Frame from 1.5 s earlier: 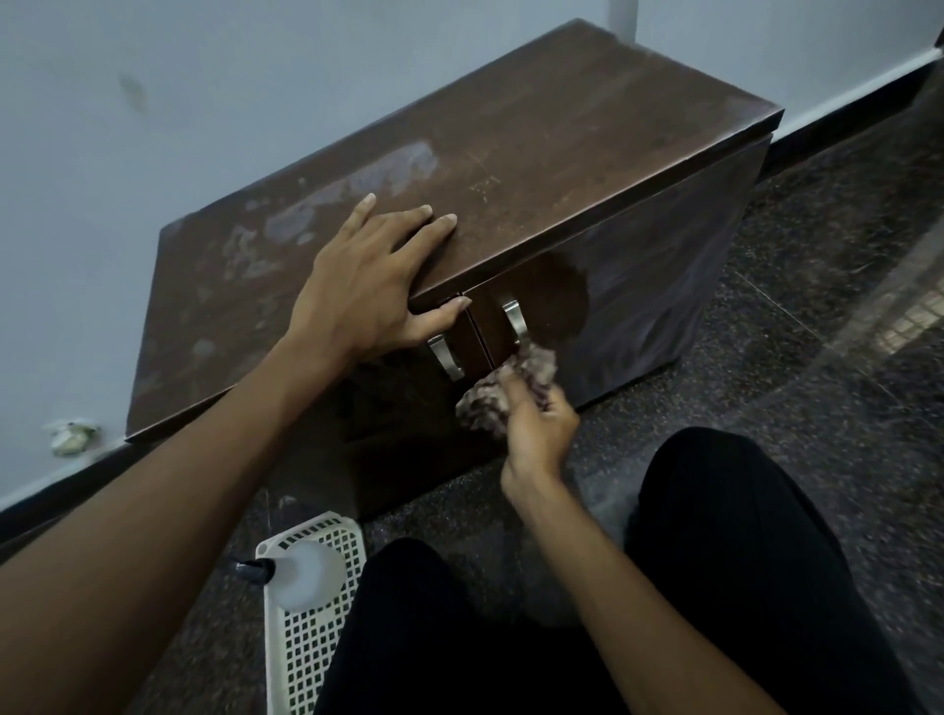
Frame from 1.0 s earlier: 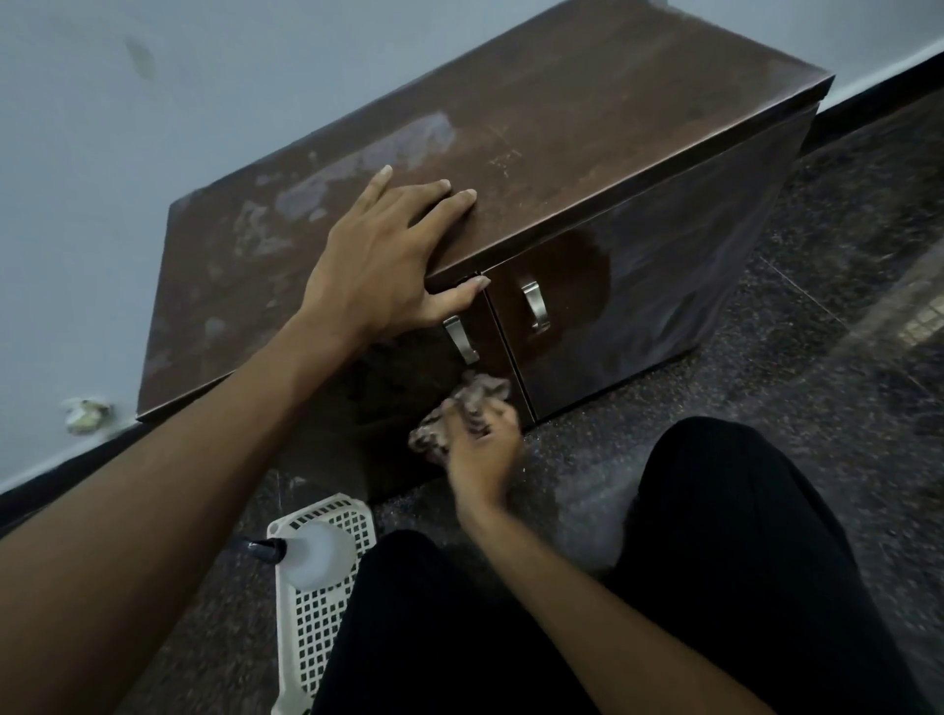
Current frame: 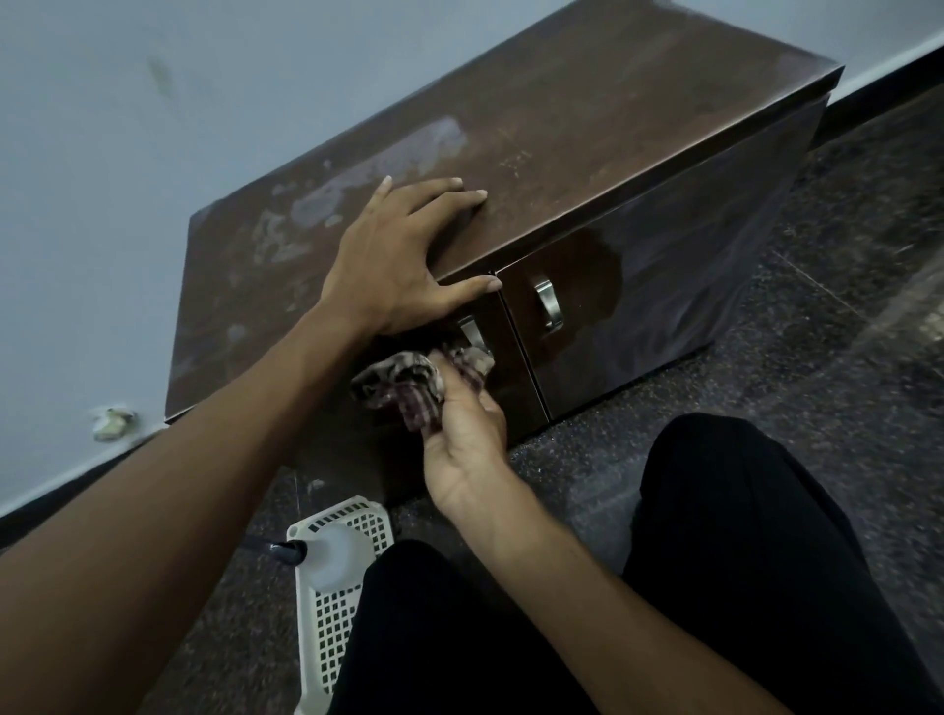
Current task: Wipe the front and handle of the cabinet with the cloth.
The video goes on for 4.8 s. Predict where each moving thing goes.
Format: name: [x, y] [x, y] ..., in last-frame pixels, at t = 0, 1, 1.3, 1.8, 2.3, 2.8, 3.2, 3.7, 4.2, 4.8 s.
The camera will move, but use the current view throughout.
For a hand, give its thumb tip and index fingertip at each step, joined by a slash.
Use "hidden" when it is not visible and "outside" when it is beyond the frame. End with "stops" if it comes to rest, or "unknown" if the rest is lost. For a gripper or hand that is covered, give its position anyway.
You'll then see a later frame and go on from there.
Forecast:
brown striped cloth: [417, 383] [459, 370] [559, 326] [551, 300] [532, 312] [536, 345] [528, 334] [539, 359] [570, 304] [542, 291]
right hand: [421, 359]/[429, 357] [458, 350]/[466, 345] [546, 318]/[564, 304] [516, 337]/[532, 308] [535, 307]/[562, 288] [547, 330]/[568, 311] [540, 301]/[557, 288] [552, 341]/[574, 324] [588, 285]/[600, 280] [548, 319]/[538, 279]

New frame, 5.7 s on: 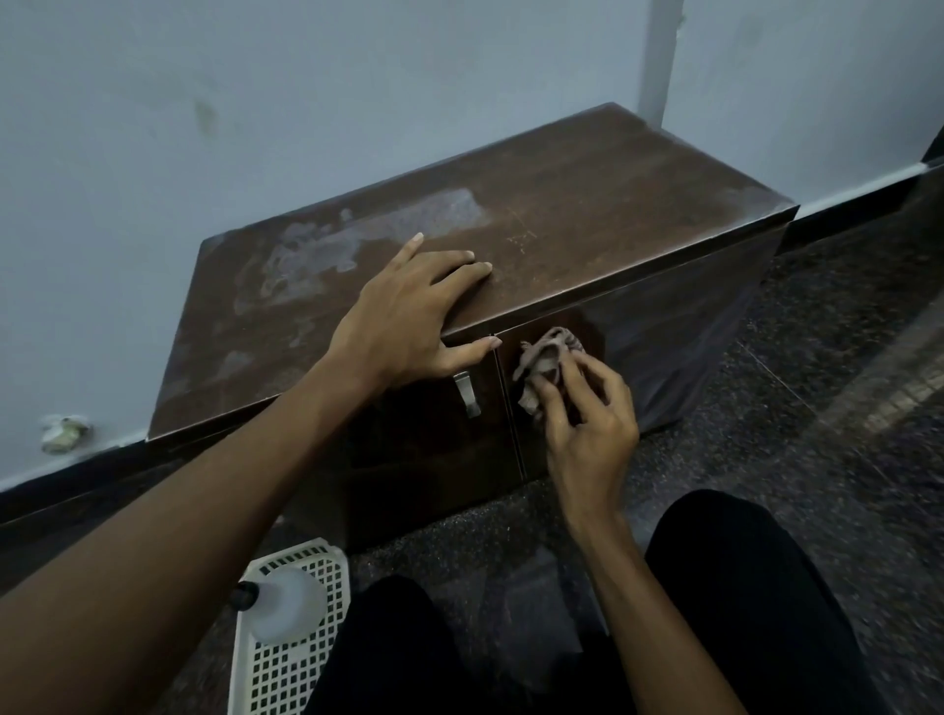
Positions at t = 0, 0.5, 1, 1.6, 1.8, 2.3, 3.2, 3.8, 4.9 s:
brown striped cloth: [543, 366] [535, 421] [493, 420] [466, 441] [458, 436] [474, 404] [468, 398] [576, 350] [475, 455]
right hand: [545, 381]/[566, 351] [539, 409]/[546, 399] [494, 413]/[517, 399] [469, 456]/[477, 423] [468, 440]/[483, 412] [481, 409]/[496, 377] [481, 407]/[482, 364] [578, 361]/[599, 333] [480, 459]/[484, 429]

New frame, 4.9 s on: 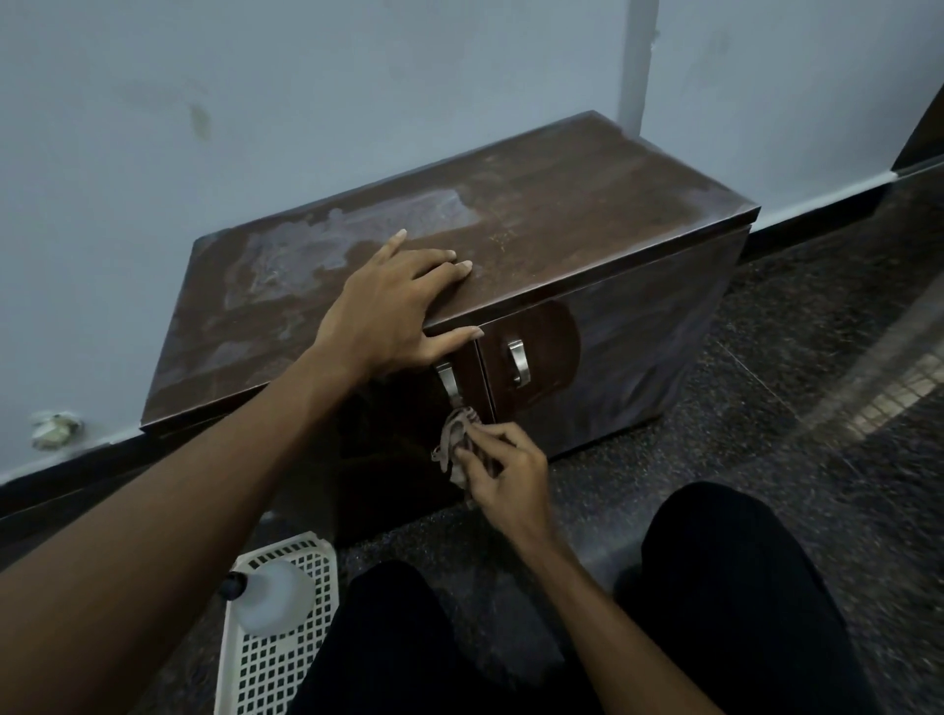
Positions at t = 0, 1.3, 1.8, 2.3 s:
brown striped cloth: [459, 445] [202, 593] [275, 690] [278, 698]
left hand: [478, 325]/[462, 259] [205, 602]/[201, 583] [253, 693]/[250, 693] [255, 703]/[252, 714]
right hand: [463, 449]/[467, 421] [198, 578]/[192, 572] [287, 671]/[293, 663] [299, 680]/[305, 650]

